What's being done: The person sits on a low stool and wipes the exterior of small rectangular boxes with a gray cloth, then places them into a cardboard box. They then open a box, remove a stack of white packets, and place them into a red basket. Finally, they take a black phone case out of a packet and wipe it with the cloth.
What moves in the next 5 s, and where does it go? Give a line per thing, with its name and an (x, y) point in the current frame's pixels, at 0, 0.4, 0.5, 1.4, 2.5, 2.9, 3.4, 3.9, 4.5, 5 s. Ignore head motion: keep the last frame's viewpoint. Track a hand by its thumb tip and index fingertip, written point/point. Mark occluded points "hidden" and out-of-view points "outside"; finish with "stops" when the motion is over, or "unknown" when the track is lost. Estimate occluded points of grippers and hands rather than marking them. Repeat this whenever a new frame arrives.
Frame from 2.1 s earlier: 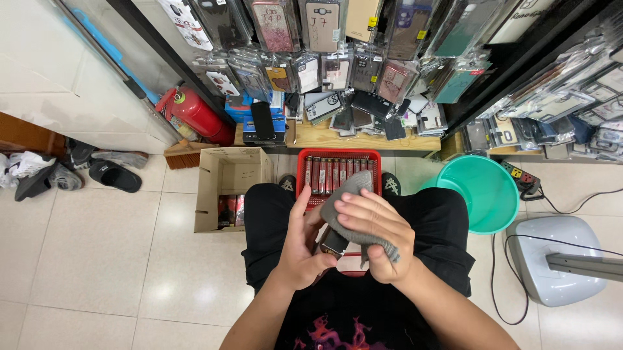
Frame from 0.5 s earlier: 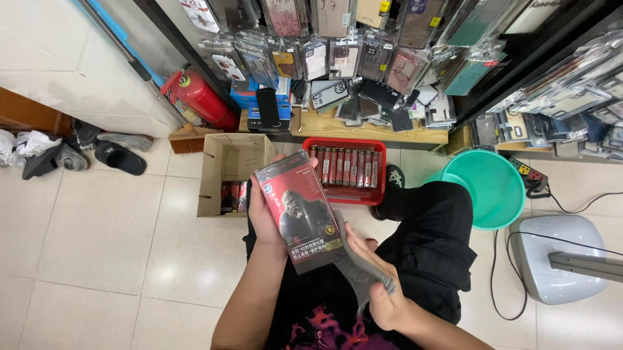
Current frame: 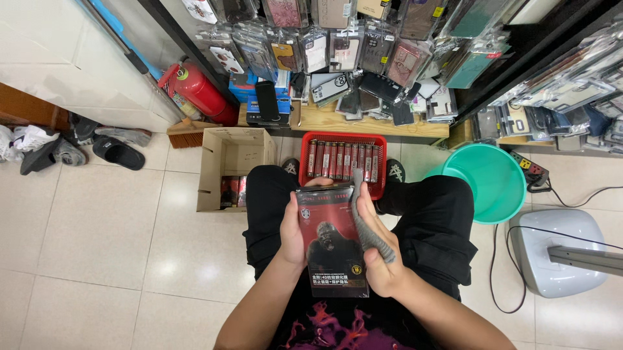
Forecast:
red and black gorilla-print box: (331, 240) (309, 216) (299, 211) (333, 234) (325, 237) (306, 215) (324, 249) (306, 222) (327, 250) (310, 208)
gray cloth: (366, 222) (365, 247) (352, 262) (380, 216) (361, 207) (310, 269) (323, 205) (310, 278) (329, 204) (315, 239)
left hand: (294, 192)/(330, 184) (270, 176)/(304, 171) (260, 174)/(297, 169) (296, 198)/(325, 173) (319, 202)/(323, 174) (276, 189)/(296, 173) (309, 197)/(321, 182) (281, 182)/(286, 168) (311, 201)/(315, 184) (295, 191)/(297, 175)
right hand: (370, 252)/(361, 202) (393, 278)/(353, 230) (373, 299)/(340, 254) (400, 229)/(372, 183) (374, 208)/(356, 186) (327, 316)/(300, 275) (333, 238)/(318, 203) (329, 333)/(303, 289) (340, 236)/(323, 199) (324, 290)/(307, 247)

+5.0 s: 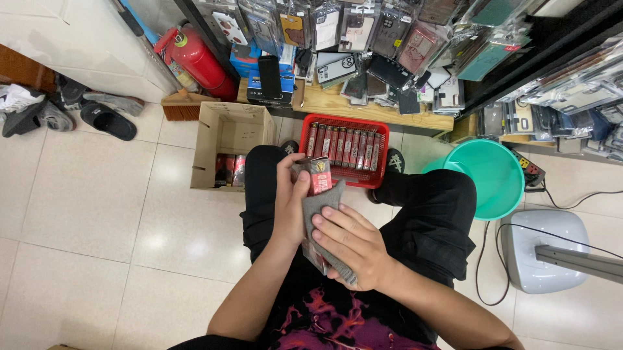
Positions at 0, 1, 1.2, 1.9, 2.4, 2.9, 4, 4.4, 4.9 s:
red and black gorilla-print box: (317, 192) (335, 235) (339, 229) (326, 195) (335, 244) (340, 216) (350, 232) (329, 208) (321, 182)
gray cloth: (322, 226) (344, 191) (374, 189) (338, 239) (344, 194) (387, 180) (358, 177) (379, 172) (329, 220)
left hand: (304, 173)/(305, 157) (316, 181)/(323, 164) (327, 193)/(329, 162) (299, 181)/(328, 173) (310, 174)/(346, 170) (321, 179)/(337, 153) (340, 190)/(366, 192) (304, 165)/(330, 164) (292, 166)/(314, 146)
right hand: (330, 279)/(313, 233) (358, 227)/(336, 186) (391, 184)/(359, 160) (333, 292)/(316, 245) (321, 240)/(318, 200) (405, 191)/(387, 163) (361, 195)/(360, 148) (402, 173)/(387, 168) (317, 259)/(308, 222)

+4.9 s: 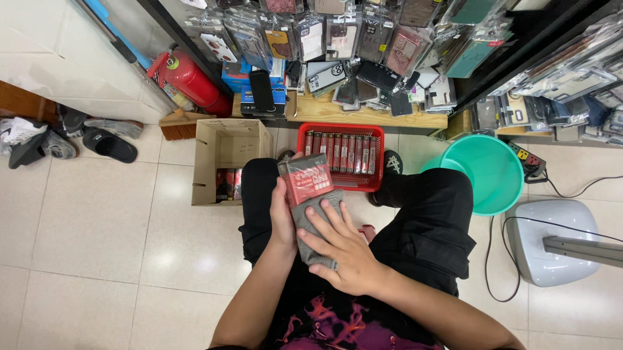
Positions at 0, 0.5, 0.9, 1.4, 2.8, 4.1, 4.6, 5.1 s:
red and black gorilla-print box: (311, 192) (327, 239) (302, 205) (328, 240) (314, 209) (313, 215) (303, 211) (334, 224)
gray cloth: (319, 228) (363, 194) (313, 264) (329, 202) (327, 222) (382, 216) (328, 242) (365, 201)
left hand: (280, 178)/(301, 157) (325, 205)/(344, 182) (288, 171)/(291, 161) (312, 190)/(317, 173) (309, 187)/(292, 163) (316, 201)/(288, 163) (287, 181)/(280, 167) (320, 191)/(308, 174)
right hand: (311, 269)/(299, 233) (376, 181)/(357, 158) (333, 318)/(300, 279) (335, 236)/(320, 202) (330, 251)/(321, 214) (415, 214)/(366, 197) (334, 277)/(320, 233) (365, 182)/(361, 171)

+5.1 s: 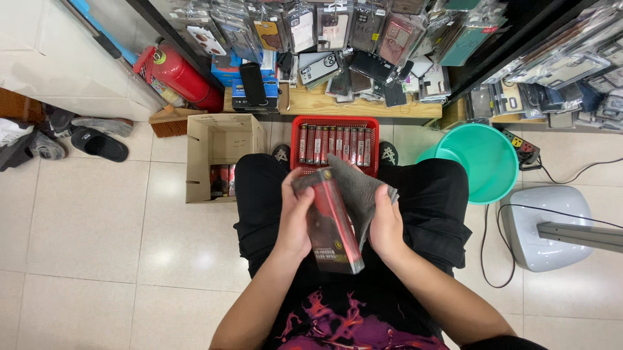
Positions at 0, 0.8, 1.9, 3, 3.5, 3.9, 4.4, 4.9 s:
red and black gorilla-print box: (330, 221) (321, 200) (283, 179) (319, 205) (290, 188) (317, 207) (307, 203) (288, 172)
gray cloth: (360, 196) (393, 181) (361, 228) (382, 193) (350, 221) (379, 188) (367, 208) (347, 229)
left hand: (315, 188)/(302, 170) (311, 206)/(319, 194) (286, 190)/(285, 173) (335, 217)/(312, 196) (310, 199)/(283, 185) (342, 212)/(315, 200) (327, 213)/(307, 198) (284, 185)/(262, 162)
right hand: (360, 178)/(356, 167) (437, 169)/(399, 145) (383, 233)/(350, 204) (395, 184)/(379, 163) (363, 202)/(356, 200) (410, 166)/(367, 151) (380, 178)/(349, 175) (372, 204)/(353, 204)

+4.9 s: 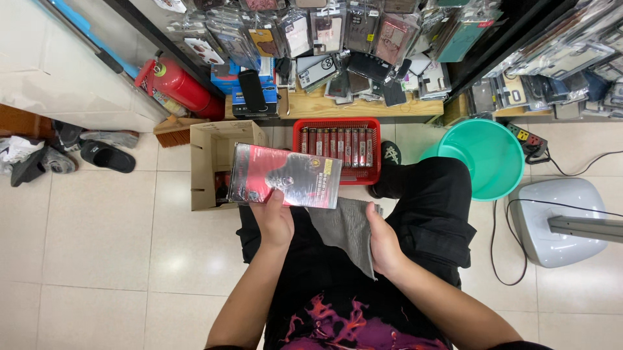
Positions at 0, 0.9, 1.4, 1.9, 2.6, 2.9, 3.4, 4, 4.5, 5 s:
red and black gorilla-print box: (285, 176) (319, 193) (348, 230) (296, 202) (305, 188) (315, 180) (306, 183) (302, 187) (293, 201) (336, 201)
gray cloth: (347, 230) (324, 232) (365, 167) (536, 194) (448, 155) (446, 153) (442, 153) (442, 150) (433, 148) (433, 148)
left hand: (281, 189)/(258, 168) (285, 188)/(317, 173) (328, 221)/(352, 202) (288, 203)/(297, 186) (300, 179)/(306, 172) (308, 173)/(314, 165) (300, 174)/(305, 168) (295, 178)/(302, 172) (287, 204)/(283, 189) (336, 208)/(333, 190)
right hand: (371, 204)/(352, 205) (316, 275)/(302, 244) (380, 177)/(375, 143) (570, 195)/(545, 190) (457, 165)/(454, 164) (452, 165)/(445, 153) (448, 158)/(461, 154) (447, 169)/(446, 168) (449, 200)/(450, 196) (363, 195)/(353, 184)

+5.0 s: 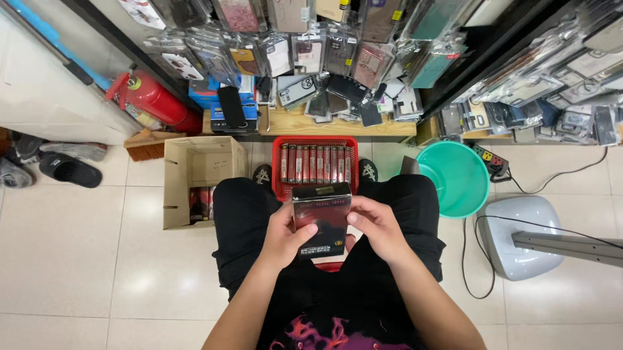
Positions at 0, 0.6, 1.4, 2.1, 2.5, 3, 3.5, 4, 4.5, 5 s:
red and black gorilla-print box: (321, 221) (308, 226) (324, 242) (313, 234) (299, 228) (311, 231) (307, 229) (316, 223) (302, 217) (273, 210)
stack of white packets: hidden hidden hidden (311, 231) (296, 224) (314, 226) (327, 222) (339, 218) (350, 215) (356, 206)
left hand: (321, 228)/(318, 210) (322, 249)/(289, 197) (328, 262)/(311, 220) (325, 258)/(302, 224) (312, 244)/(279, 207) (324, 243)/(279, 211) (277, 245)/(279, 223) (316, 246)/(296, 214) (274, 219)/(262, 201) (227, 210)/(223, 199)
right hand: (347, 214)/(337, 203) (333, 234)/(331, 215) (353, 218)/(344, 201) (340, 227)/(331, 221) (308, 270)/(307, 237) (315, 252)/(339, 248) (357, 231)/(367, 227) (358, 201)/(337, 197) (352, 204)/(347, 196) (367, 195)/(362, 188)

